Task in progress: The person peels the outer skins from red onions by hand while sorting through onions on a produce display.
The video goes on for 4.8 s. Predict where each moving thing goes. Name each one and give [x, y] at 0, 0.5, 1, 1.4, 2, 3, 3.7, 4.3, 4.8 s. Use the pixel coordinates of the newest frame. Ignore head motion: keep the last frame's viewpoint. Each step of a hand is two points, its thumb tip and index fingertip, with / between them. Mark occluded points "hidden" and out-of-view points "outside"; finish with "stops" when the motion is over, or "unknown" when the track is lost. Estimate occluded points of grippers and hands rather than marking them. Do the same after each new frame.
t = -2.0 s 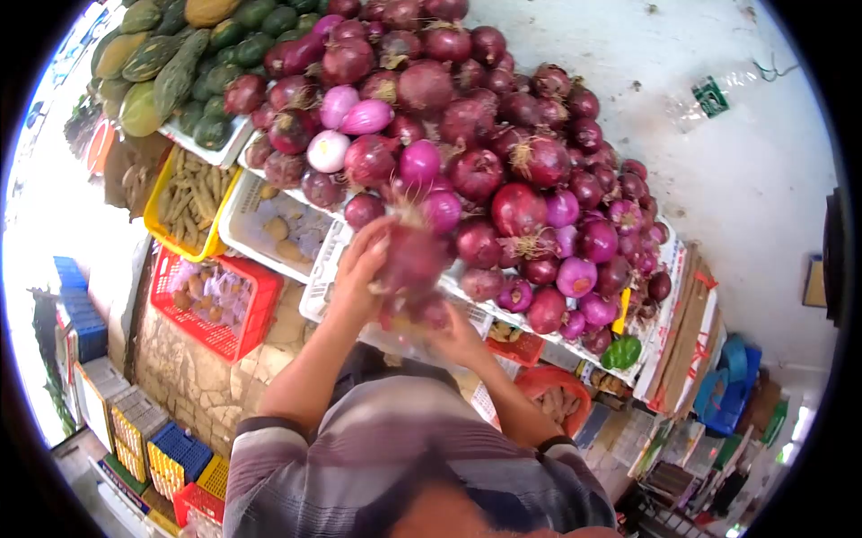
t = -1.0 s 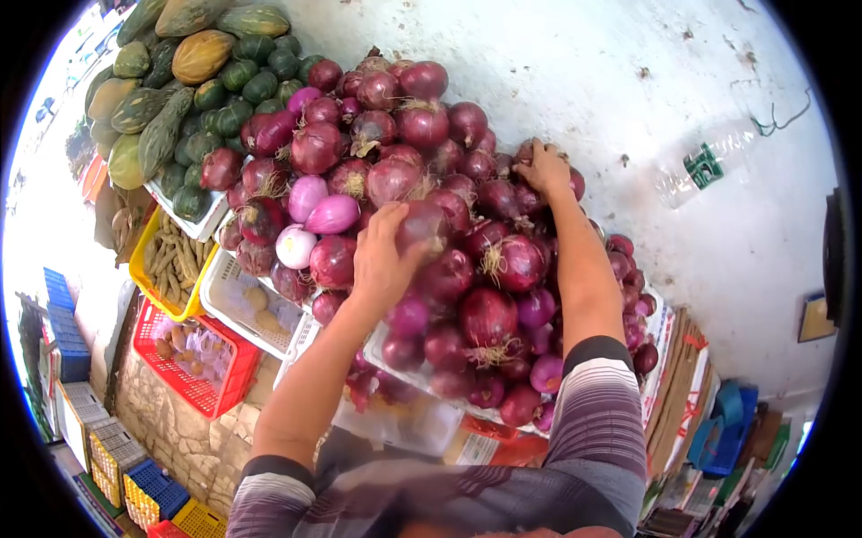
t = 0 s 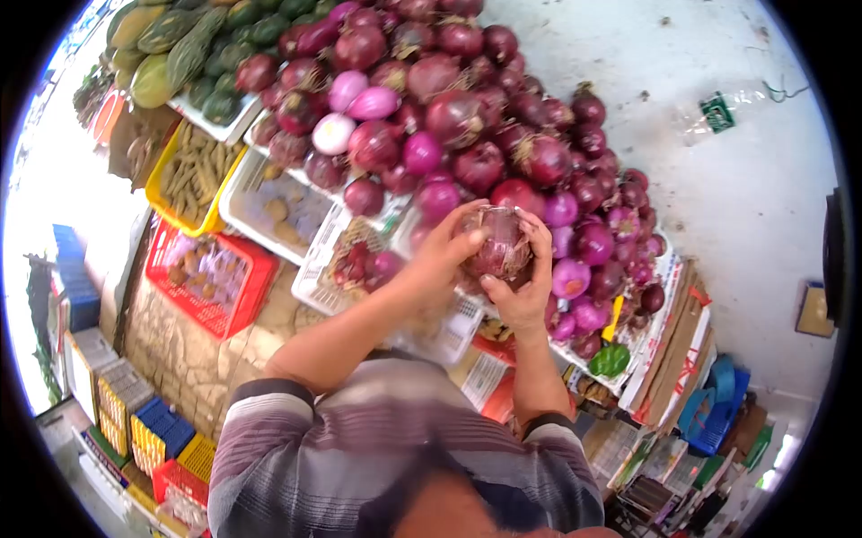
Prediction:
dark red onion with flaky skin: [496, 245] [436, 276] [430, 283] [426, 285] [420, 288] [425, 297] [422, 302] [427, 305] [404, 296]
left hand: [479, 231]/[487, 209] [411, 258]/[434, 232] [415, 286]/[422, 255] [423, 299]/[419, 250] [397, 263]/[408, 254] [411, 283]/[399, 280] [409, 292]/[402, 276] [381, 273]/[377, 268] [386, 279]/[396, 265]
right hand: [482, 275]/[520, 224] [475, 299]/[479, 296] [448, 297]/[457, 261] [455, 285]/[452, 264] [425, 288]/[439, 260] [429, 294]/[448, 273] [427, 301]/[445, 280] [437, 307]/[447, 283] [446, 291]/[441, 282]

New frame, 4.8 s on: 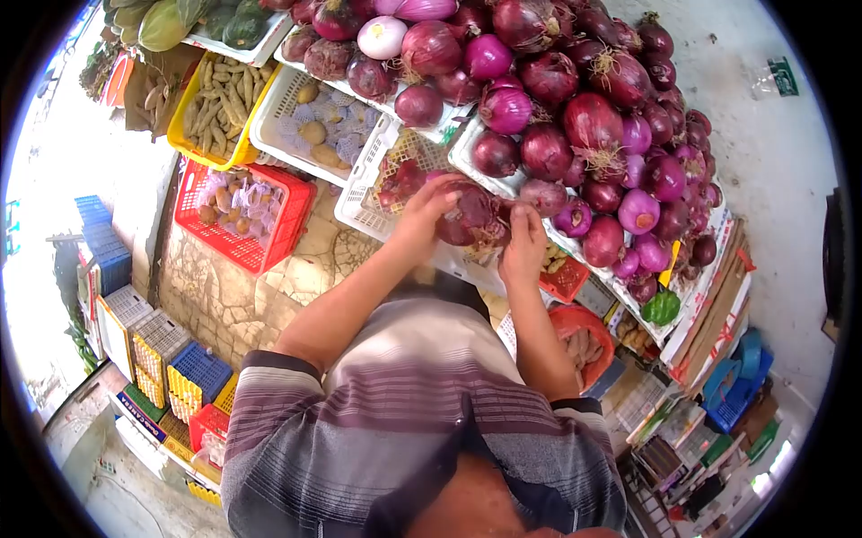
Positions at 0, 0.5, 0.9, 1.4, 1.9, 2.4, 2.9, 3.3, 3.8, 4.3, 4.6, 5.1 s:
dark red onion with flaky skin: [466, 214] [460, 208] [459, 206] [461, 221] [457, 222] [446, 207] [486, 219] [635, 219] [689, 148] [690, 148] [690, 148] hidden
left hand: [449, 192]/[458, 178] [433, 182]/[450, 178] [438, 183]/[451, 174] [448, 201]/[459, 188] [447, 203]/[455, 186] [427, 185]/[452, 184] [480, 205]/[481, 187] [497, 233]/[495, 225] [461, 166]/[450, 161] [451, 145]/[441, 156] stops
right hand: [514, 209]/[507, 200] [499, 214]/[501, 212] [480, 223]/[493, 191] [494, 208]/[489, 208] [491, 218]/[492, 213] [504, 223]/[501, 217] [478, 241]/[520, 200] [643, 247]/[681, 209] [704, 142]/[710, 139] [657, 69]/[673, 61] [684, 101]/[695, 99] [649, 42]/[670, 47]

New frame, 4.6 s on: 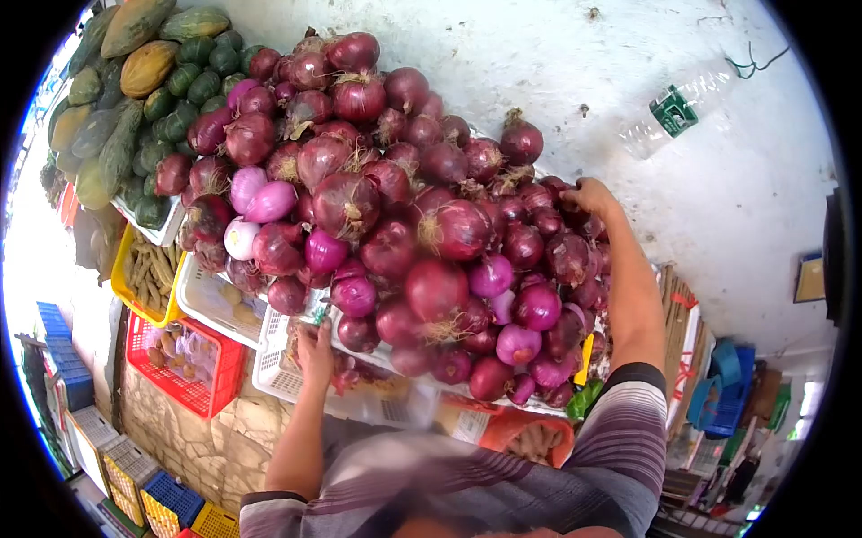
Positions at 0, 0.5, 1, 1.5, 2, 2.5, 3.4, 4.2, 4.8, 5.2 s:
red onion with pointed stem: [521, 141] [526, 145] [524, 122] stops
small red onion: [483, 159] [483, 159] [477, 153] [522, 166] [514, 163] hidden hidden hidden hidden hidden
glossy oval red onion: [354, 52] [354, 52] [354, 52] [354, 52] [354, 52] [354, 52] [354, 52] [354, 52] [346, 51] [477, 115]
right hand: [561, 197]/[578, 185] [512, 147]/[540, 139] [470, 159]/[475, 136] [519, 163]/[533, 151] [438, 170]/[445, 139] [429, 126]/[442, 122] [438, 109]/[441, 80] [497, 151]/[506, 124] [335, 65]/[363, 28] [470, 124]/[488, 99]

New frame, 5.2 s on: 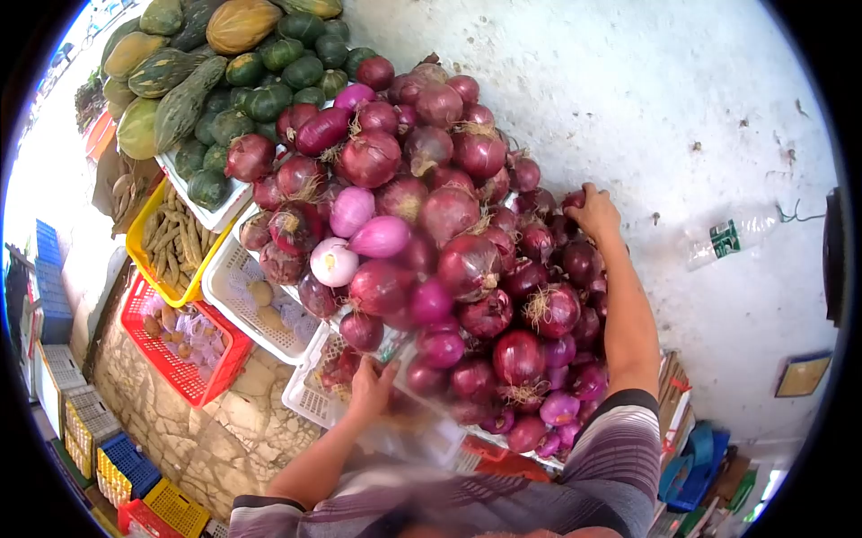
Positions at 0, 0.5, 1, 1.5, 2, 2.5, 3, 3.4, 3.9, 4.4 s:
round red onion: [478, 148] [473, 146] [585, 205] [576, 205] [569, 205] stops
large red onion with streaked papery skin: [493, 184] [493, 184] [493, 184] [493, 184] [491, 176] [490, 167] [563, 370] [403, 436] [433, 470] [449, 474]
left hand: [396, 365]/[380, 368] [396, 364]/[380, 370] [395, 366]/[379, 371] [396, 365]/[378, 370] [392, 367]/[378, 368] [396, 366]/[381, 370] [386, 384]/[381, 379] [381, 439]/[408, 401] [432, 495]/[425, 439] [452, 491]/[438, 453]
right hand: [570, 210]/[587, 189] [460, 161]/[487, 121] [592, 209]/[604, 187] [553, 195]/[557, 174] [488, 189]/[481, 156] [494, 189]/[492, 145] [538, 406]/[609, 327] [422, 459]/[452, 405] [440, 484]/[456, 442] [456, 491]/[466, 440]

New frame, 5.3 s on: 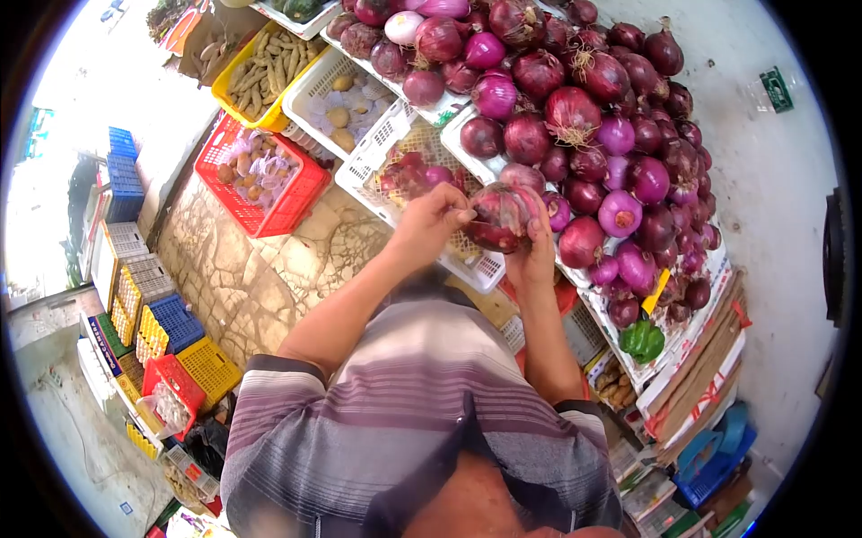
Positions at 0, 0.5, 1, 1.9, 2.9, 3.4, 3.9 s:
large red onion with streaked papery skin: [500, 217] [502, 221] [518, 209] [514, 218] [492, 224] [475, 234] [473, 226]
left hand: [465, 217]/[463, 214] [466, 242]/[465, 233] [445, 248]/[446, 239] [477, 255]/[475, 248] [467, 226]/[462, 187] [470, 213]/[480, 199] [463, 194]/[473, 195]
right hand: [536, 218]/[527, 185] [533, 221]/[529, 194] [554, 212]/[540, 186] [562, 212]/[527, 190] [537, 219]/[505, 195] [506, 202]/[487, 208] [509, 207]/[494, 203]

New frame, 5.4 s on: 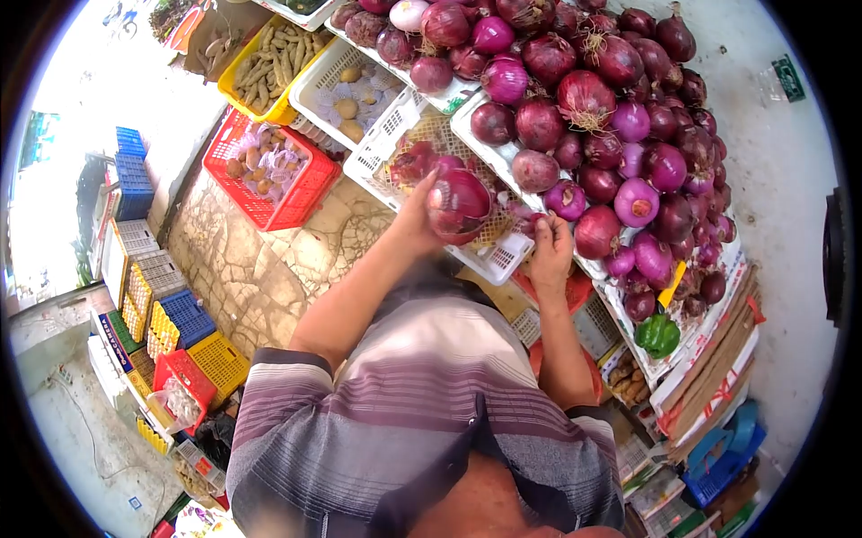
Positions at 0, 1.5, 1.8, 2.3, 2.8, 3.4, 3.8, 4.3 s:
large red onion with streaked papery skin: [458, 206] [469, 204] [467, 199] [468, 191] [461, 190] [449, 186] [457, 184] [461, 187]
left hand: [430, 168]/[465, 179] [460, 174]/[467, 175] [460, 174]/[462, 171] [463, 175]/[449, 164] [453, 168]/[451, 164] [432, 158]/[450, 156] [449, 177]/[433, 160] [464, 190]/[439, 165]
right hand: [538, 223]/[536, 223] [495, 216]/[499, 205] [482, 219]/[488, 202] [478, 212]/[487, 204] [466, 226]/[472, 222] [496, 237]/[502, 232] [485, 205]/[494, 189] [492, 209]/[499, 193]

